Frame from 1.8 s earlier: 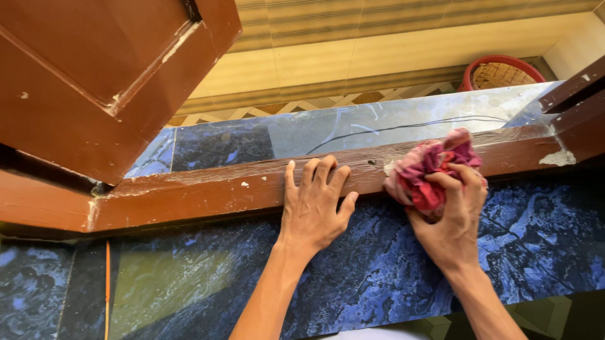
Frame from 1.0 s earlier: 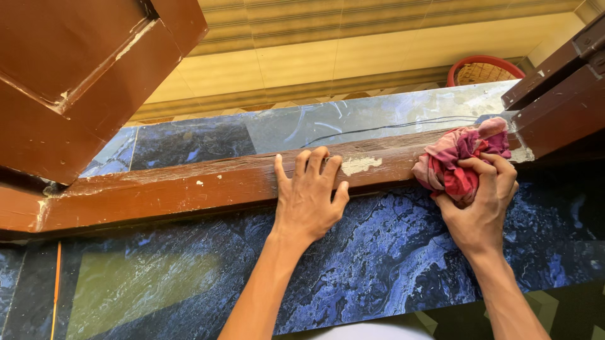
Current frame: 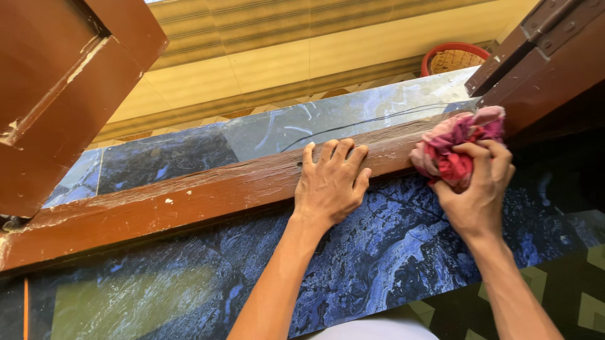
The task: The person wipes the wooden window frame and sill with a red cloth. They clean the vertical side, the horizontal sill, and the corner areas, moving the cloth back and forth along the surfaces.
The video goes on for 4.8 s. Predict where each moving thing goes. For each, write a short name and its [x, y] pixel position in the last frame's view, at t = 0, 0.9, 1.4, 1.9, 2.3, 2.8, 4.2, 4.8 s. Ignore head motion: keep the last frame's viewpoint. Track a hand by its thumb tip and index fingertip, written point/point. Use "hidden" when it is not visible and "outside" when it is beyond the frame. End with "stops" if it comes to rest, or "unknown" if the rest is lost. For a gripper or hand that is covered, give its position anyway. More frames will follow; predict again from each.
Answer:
red and pink cloth: [456, 149] [467, 142] [416, 154] [454, 138] [434, 138] [434, 131] [439, 122] [434, 124]
left hand: [368, 172]/[363, 149] [369, 173]/[364, 149] [367, 172]/[362, 147] [360, 173]/[358, 151] [341, 168]/[342, 151] [341, 168]/[341, 149] [348, 157]/[346, 138] [349, 156]/[346, 139]
right hand: [437, 184]/[460, 149] [451, 176]/[471, 146] [403, 192]/[414, 154] [448, 164]/[464, 135] [413, 165]/[432, 132] [420, 153]/[436, 124] [424, 144]/[444, 113] [420, 147]/[437, 114]

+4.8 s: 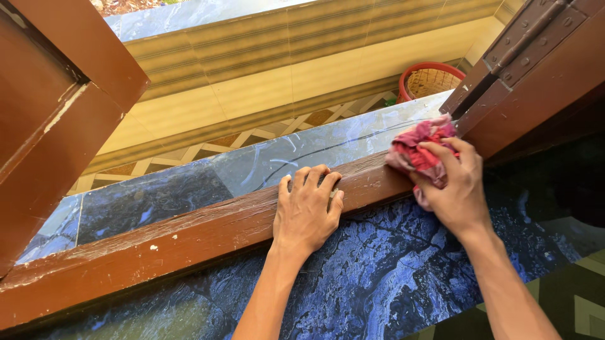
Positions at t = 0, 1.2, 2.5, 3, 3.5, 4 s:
red and pink cloth: [423, 154] [427, 149] [399, 155] [412, 155] [406, 151] [404, 151]
right hand: [412, 177]/[425, 145] [422, 165]/[433, 136] [399, 175]/[401, 145] [412, 171]/[415, 142] [406, 164]/[410, 133] [414, 164]/[408, 134]

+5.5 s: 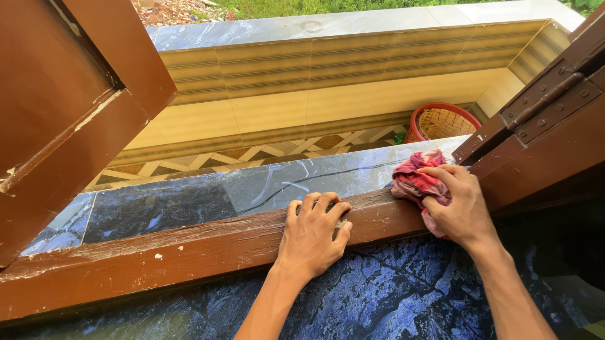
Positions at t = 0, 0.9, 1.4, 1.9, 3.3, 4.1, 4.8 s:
red and pink cloth: [422, 183] [407, 185] [401, 187] [399, 188] [370, 195] [331, 205] [300, 211]
left hand: [348, 226]/[346, 208] [339, 214]/[335, 201] [335, 212]/[330, 201] [336, 212]/[331, 200] [290, 212]/[293, 210] [287, 217]/[291, 212] [245, 224]/[247, 222]
right hand: [428, 198]/[424, 171] [413, 197]/[409, 170] [412, 202]/[407, 175] [408, 204]/[403, 175] [383, 218]/[372, 186] [343, 225]/[332, 194] [306, 233]/[302, 200]

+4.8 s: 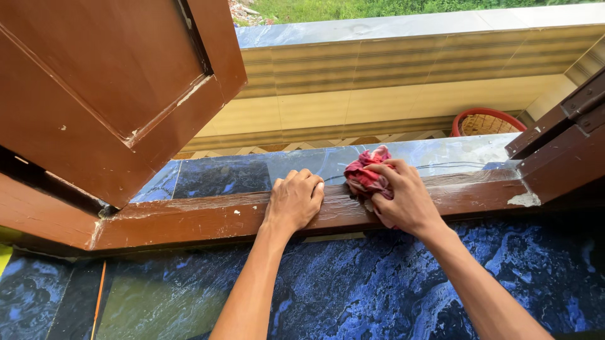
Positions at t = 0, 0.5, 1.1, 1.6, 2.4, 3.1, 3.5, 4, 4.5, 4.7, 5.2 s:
red and pink cloth: [370, 177] [399, 176] [401, 177] [393, 178] [398, 177] [407, 187] [402, 189] [366, 188] [361, 178] [360, 181] [343, 190]
left hand: [322, 184]/[320, 185] [323, 185]/[321, 186] [322, 183]/[319, 186] [322, 183]/[320, 187] [324, 183]/[321, 187] [396, 208]/[394, 170] [392, 211]/[392, 173] [363, 216]/[364, 178] [347, 201]/[356, 164] [345, 203]/[354, 165] [324, 213]/[337, 177]
right hand: [374, 197]/[372, 168] [409, 188]/[403, 161] [410, 193]/[402, 164] [400, 194]/[394, 165] [404, 204]/[400, 169] [413, 212]/[411, 169] [418, 217]/[416, 170] [390, 213]/[383, 172] [379, 199]/[375, 159] [385, 200]/[374, 162] [365, 213]/[357, 172]

